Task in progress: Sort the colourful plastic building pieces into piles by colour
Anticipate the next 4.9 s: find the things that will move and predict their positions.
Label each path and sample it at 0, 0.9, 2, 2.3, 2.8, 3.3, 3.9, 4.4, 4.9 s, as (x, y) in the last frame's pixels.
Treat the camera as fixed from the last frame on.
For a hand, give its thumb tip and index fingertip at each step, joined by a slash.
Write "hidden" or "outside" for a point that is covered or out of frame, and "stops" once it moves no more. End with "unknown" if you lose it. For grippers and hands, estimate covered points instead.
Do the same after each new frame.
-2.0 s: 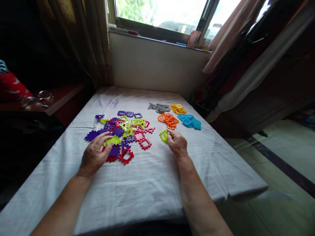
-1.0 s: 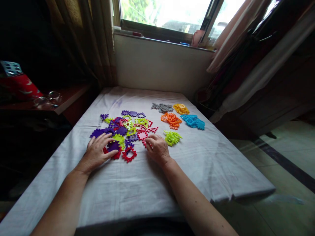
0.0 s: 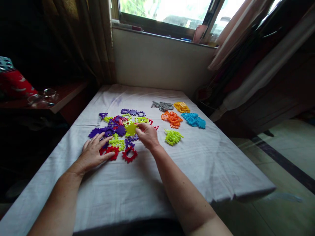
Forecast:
solid lime green tile: (130, 129) (179, 136) hidden hidden hidden hidden hidden hidden hidden
lime green frame tile: (116, 141) (116, 141) (129, 142) (144, 134) (178, 136) hidden hidden hidden hidden
lime green window tile: (120, 146) (120, 146) (124, 146) (125, 146) (124, 143) (125, 138) (142, 144) (175, 134) hidden
left hand: (113, 152)/(111, 139) (118, 157)/(117, 145) (126, 146)/(128, 142) (129, 150)/(129, 142) (126, 148)/(123, 139) (124, 145)/(123, 142) (136, 153)/(140, 148) (124, 144)/(126, 139) (112, 138)/(112, 135)
right hand: (137, 129)/(135, 127) (185, 135)/(183, 135) (132, 145)/(131, 145) (150, 136)/(147, 137) (184, 137)/(183, 136) (183, 135)/(180, 133) (145, 143)/(143, 142) (181, 132)/(180, 130) (137, 136)/(136, 130)

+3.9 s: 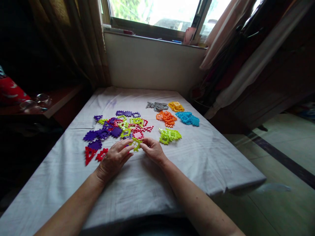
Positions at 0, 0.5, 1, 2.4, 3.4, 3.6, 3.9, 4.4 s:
lime green window tile: (136, 144) (169, 133) hidden hidden hidden hidden hidden hidden
lime green frame tile: hidden hidden hidden (139, 122) (152, 124) (165, 131) (166, 134) (166, 134)
left hand: (131, 153)/(134, 148) (119, 145)/(121, 140) (106, 140)/(107, 137) (109, 142)/(109, 139) (110, 142)/(111, 140) stops
right hand: (139, 143)/(138, 142) (174, 131)/(174, 129) (132, 136)/(130, 131) (168, 135)/(169, 130) (150, 127)/(152, 121) (165, 134)/(166, 127) (166, 136)/(167, 130) (140, 126)/(142, 125)

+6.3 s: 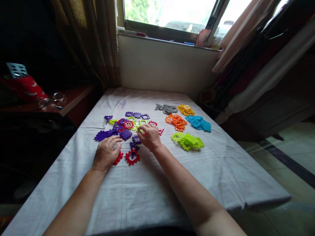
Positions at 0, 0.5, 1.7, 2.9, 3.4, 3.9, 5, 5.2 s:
lime green building tile: (141, 131) (198, 140) hidden hidden hidden hidden hidden hidden
solid lime green tile: hidden (142, 128) (142, 128) (161, 133) (181, 137) hidden hidden hidden
lime green frame tile: hidden (143, 123) (143, 123) (143, 123) (143, 123) (162, 132) hidden hidden
right hand: (138, 132)/(137, 131) (198, 139)/(197, 137) (137, 142)/(137, 142) (167, 131)/(164, 134) (179, 138)/(178, 139) (160, 135)/(164, 132) (159, 132)/(159, 125) (147, 129)/(151, 124)

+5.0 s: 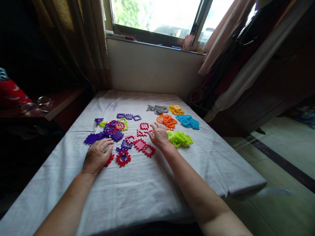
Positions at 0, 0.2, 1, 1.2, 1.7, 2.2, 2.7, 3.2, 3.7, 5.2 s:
lime green window tile: (125, 127) (125, 127) (125, 126) (128, 126) (164, 133) hidden hidden hidden hidden hidden
lime green frame tile: (122, 121) (122, 121) (122, 121) (122, 121) (122, 121) (122, 121) (126, 119) (163, 131) hidden hidden
lime green building tile: (103, 124) (103, 124) (103, 124) (103, 124) (103, 124) (103, 124) (103, 124) (103, 124) (103, 124) (161, 134)
left hand: (112, 146)/(113, 144) (111, 146)/(114, 144) (113, 144)/(115, 143) (113, 145)/(116, 144) (114, 145)/(115, 144) (114, 145)/(116, 144) (113, 146)/(116, 144) (109, 142)/(111, 141) (96, 128)/(97, 126) (165, 135)/(161, 133)
right hand: (149, 132)/(150, 126) (138, 130)/(142, 125) (124, 132)/(128, 125) (128, 132)/(133, 123) (160, 137)/(166, 131) (134, 125)/(132, 123) (129, 122)/(128, 123) (164, 135)/(163, 134) (165, 133)/(162, 133) (186, 128)/(182, 126)

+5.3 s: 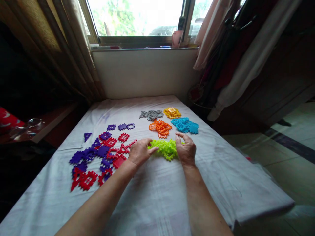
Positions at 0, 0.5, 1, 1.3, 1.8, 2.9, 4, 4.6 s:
pile of lime green tiles: (164, 148) (164, 148) (164, 148) (156, 147) (148, 147) (128, 122) stops
purple frame tile: (130, 126) (132, 126) (122, 139) stops
left hand: (156, 146)/(151, 141) (137, 129)/(135, 124) (129, 141)/(130, 134) (134, 149)/(137, 146) (141, 154)/(140, 143) (123, 125)/(122, 126) (118, 126)/(116, 119) (102, 140)/(102, 135)
right hand: (178, 136)/(175, 134) (180, 136)/(181, 133) (173, 139)/(175, 137) (165, 146)/(170, 140) (154, 150)/(163, 137) (125, 123)/(131, 115) (131, 114)/(133, 111) (108, 130)/(109, 126)

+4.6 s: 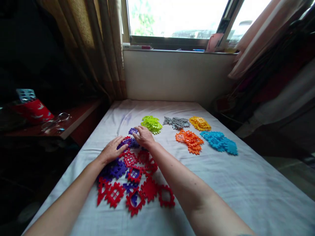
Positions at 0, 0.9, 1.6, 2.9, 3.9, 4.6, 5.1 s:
red square frame tile: (166, 196) (171, 192) (184, 162) hidden (188, 173) stops
solid red square tile: (150, 189) (150, 189) (150, 189) (178, 159) (179, 165) stops
red arched frame tile: (135, 201) (135, 201) (135, 201) (135, 201) (141, 187) (194, 164) (196, 170)
red window tile: (115, 194) (115, 194) (115, 194) (115, 194) (115, 194) (126, 196) (149, 189)
left hand: (127, 145)/(125, 138) (147, 193)/(143, 164) (119, 168)/(120, 162) (105, 163)/(106, 157) (123, 188)/(122, 172) (122, 183)/(118, 180) (144, 181)/(141, 178)
right hand: (133, 134)/(133, 129) (163, 204)/(162, 175) (178, 161)/(183, 157) (174, 160)/(181, 153) (140, 198)/(142, 183) (191, 160)/(193, 158) (157, 180)/(154, 180)

